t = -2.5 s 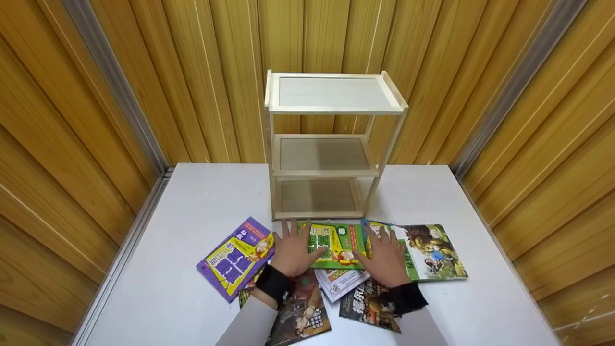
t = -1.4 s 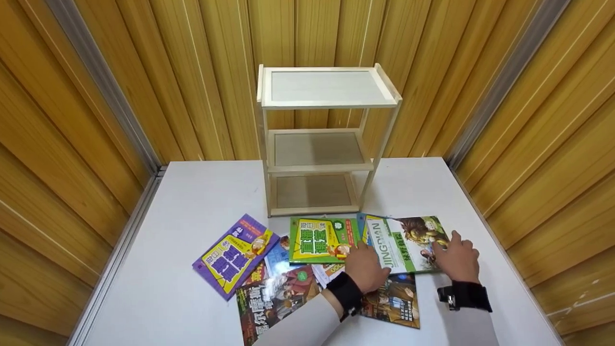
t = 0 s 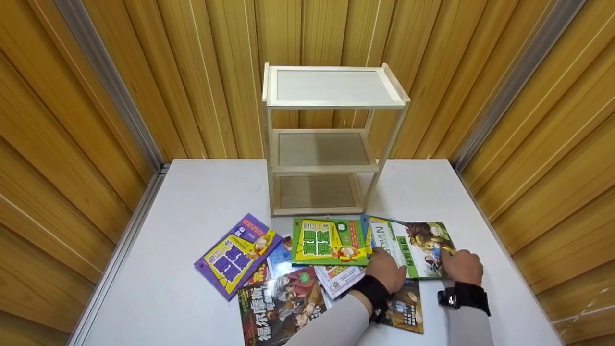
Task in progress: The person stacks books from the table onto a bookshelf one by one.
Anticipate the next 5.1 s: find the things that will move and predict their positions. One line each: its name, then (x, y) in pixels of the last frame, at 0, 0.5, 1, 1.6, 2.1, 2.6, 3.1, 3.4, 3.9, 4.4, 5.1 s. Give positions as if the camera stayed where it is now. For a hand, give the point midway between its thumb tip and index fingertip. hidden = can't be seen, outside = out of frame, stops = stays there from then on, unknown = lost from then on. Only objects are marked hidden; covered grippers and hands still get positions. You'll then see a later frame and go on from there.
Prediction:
white and green book with lion illustration: (414, 250) (423, 254) (426, 241) (377, 237) (331, 239) (327, 240) (327, 221) (327, 205) (324, 196) (322, 192) (321, 191)
left hand: (396, 259) (399, 257) (390, 237) (344, 240) (300, 246) (297, 247) (297, 227) (300, 216) (297, 199) (298, 200) (296, 194)
right hand: (452, 261) (464, 261) (470, 255) (418, 247) (372, 245) (372, 245) (368, 225) (367, 212) (365, 203) (360, 198) (356, 192)

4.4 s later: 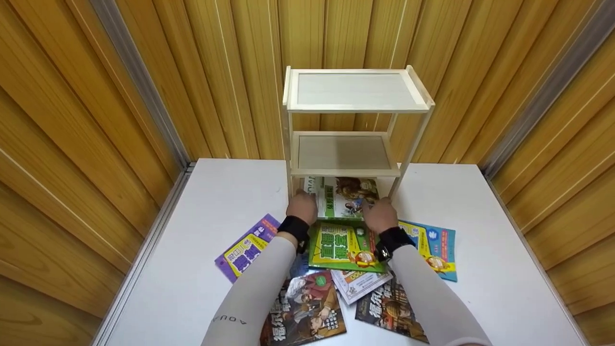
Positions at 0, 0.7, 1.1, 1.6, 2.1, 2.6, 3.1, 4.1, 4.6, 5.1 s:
left hand: (316, 203) (315, 196) (319, 199) (328, 216) (332, 231) (333, 226) (331, 226) (310, 270) (311, 271) (301, 275)
right hand: (380, 202) (377, 197) (372, 205) (364, 221) (363, 231) (364, 221) (368, 224) (385, 271) (387, 271) (375, 277)

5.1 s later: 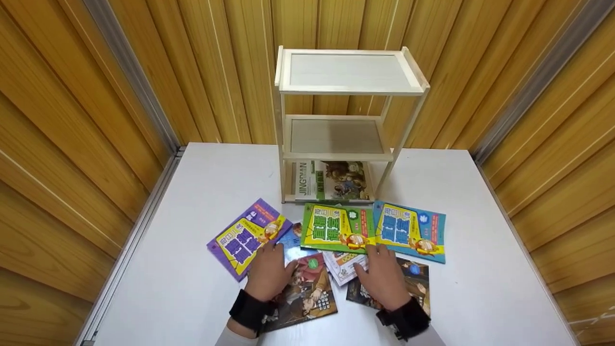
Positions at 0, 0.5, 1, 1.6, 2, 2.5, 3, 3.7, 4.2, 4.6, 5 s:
dark red detective book with green badge: (293, 292) (293, 292) (289, 294) (287, 296) (289, 295) (292, 284) (323, 261) (342, 263) (341, 259) (339, 247) (339, 231)
left hand: (294, 258) (264, 281) (261, 309) (265, 311) (261, 308) (261, 291) (294, 256) (315, 257) (313, 252) (311, 242) (311, 226)
right hand: (366, 259) (336, 281) (326, 287) (326, 291) (325, 290) (330, 278) (359, 267) (379, 269) (378, 264) (376, 254) (375, 236)

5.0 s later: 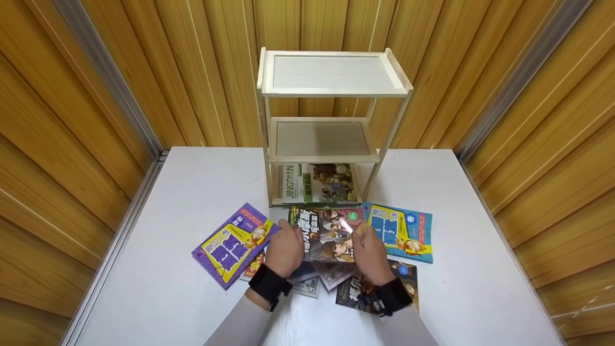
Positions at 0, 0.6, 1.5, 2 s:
dark red detective book with green badge: (327, 235) (329, 212) (334, 170) (330, 158)
left hand: (299, 230) (299, 206) (303, 165) (302, 151)
right hand: (362, 238) (364, 214) (372, 176) (366, 166)

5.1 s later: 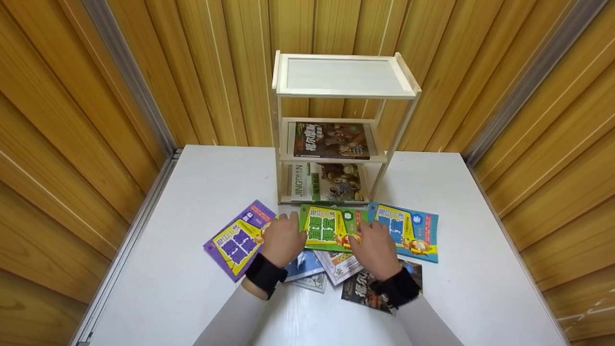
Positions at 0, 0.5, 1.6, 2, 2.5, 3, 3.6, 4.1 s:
left hand: (306, 228) (298, 252) (305, 239) (313, 237) (313, 235) (315, 236) (312, 230) (313, 229)
right hand: (359, 236) (387, 260) (392, 254) (381, 240) (369, 244) (368, 240) (375, 233) (379, 233)

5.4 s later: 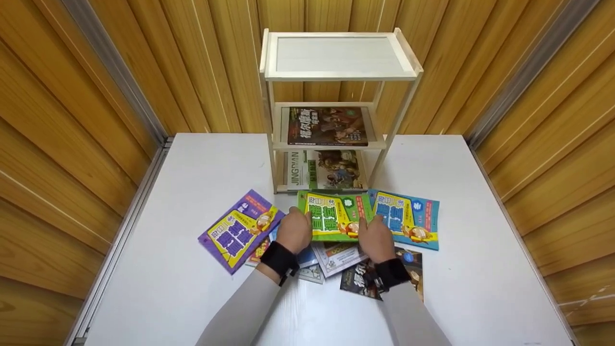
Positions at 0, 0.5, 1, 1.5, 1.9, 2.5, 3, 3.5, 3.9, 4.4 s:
green and yellow workbook: (335, 217) (332, 186) (329, 170) stops
left hand: (311, 218) (312, 190) (305, 178) (308, 168) (308, 162) (310, 174) (314, 202) (308, 230) (296, 242) (299, 244)
right hand: (375, 219) (372, 191) (363, 174) (364, 163) (358, 167) (353, 179) (350, 199) (362, 234) (366, 253) (372, 254)

